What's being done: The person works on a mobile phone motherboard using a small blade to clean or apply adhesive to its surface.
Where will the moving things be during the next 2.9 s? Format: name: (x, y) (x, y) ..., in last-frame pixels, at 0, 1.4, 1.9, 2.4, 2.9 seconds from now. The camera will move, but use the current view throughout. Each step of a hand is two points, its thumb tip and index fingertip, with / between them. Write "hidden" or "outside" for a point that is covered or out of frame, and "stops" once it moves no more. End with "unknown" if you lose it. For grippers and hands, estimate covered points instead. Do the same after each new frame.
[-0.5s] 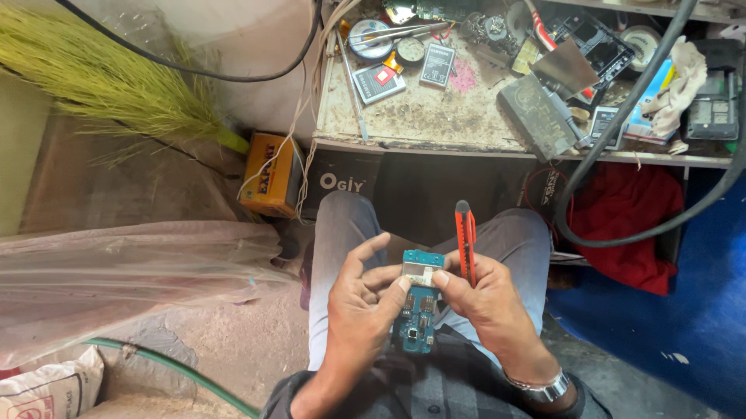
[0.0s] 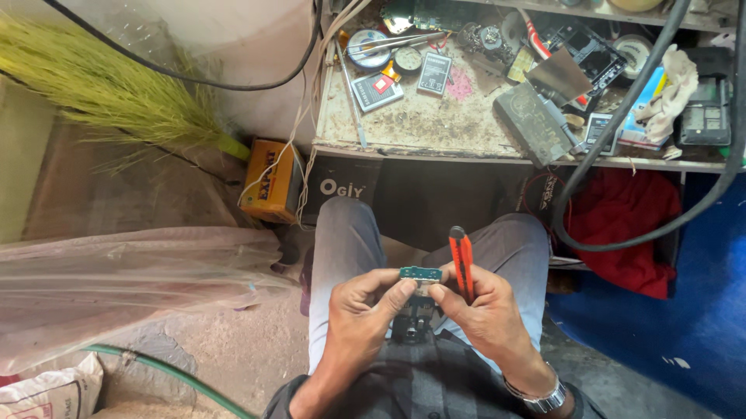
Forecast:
blue-green phone motherboard: (417, 303) (403, 278) (422, 275) stops
orange utility knife: (463, 264) (473, 93) (474, 110) stops
left hand: (411, 288)/(416, 277) (399, 255)/(405, 239) (409, 260)/(418, 236) (412, 262)/(420, 248) (411, 258)/(429, 254)
right hand: (435, 291)/(432, 283) (469, 134)/(478, 99) (433, 242)/(422, 227) (432, 264)/(423, 245) (460, 239)/(431, 235)

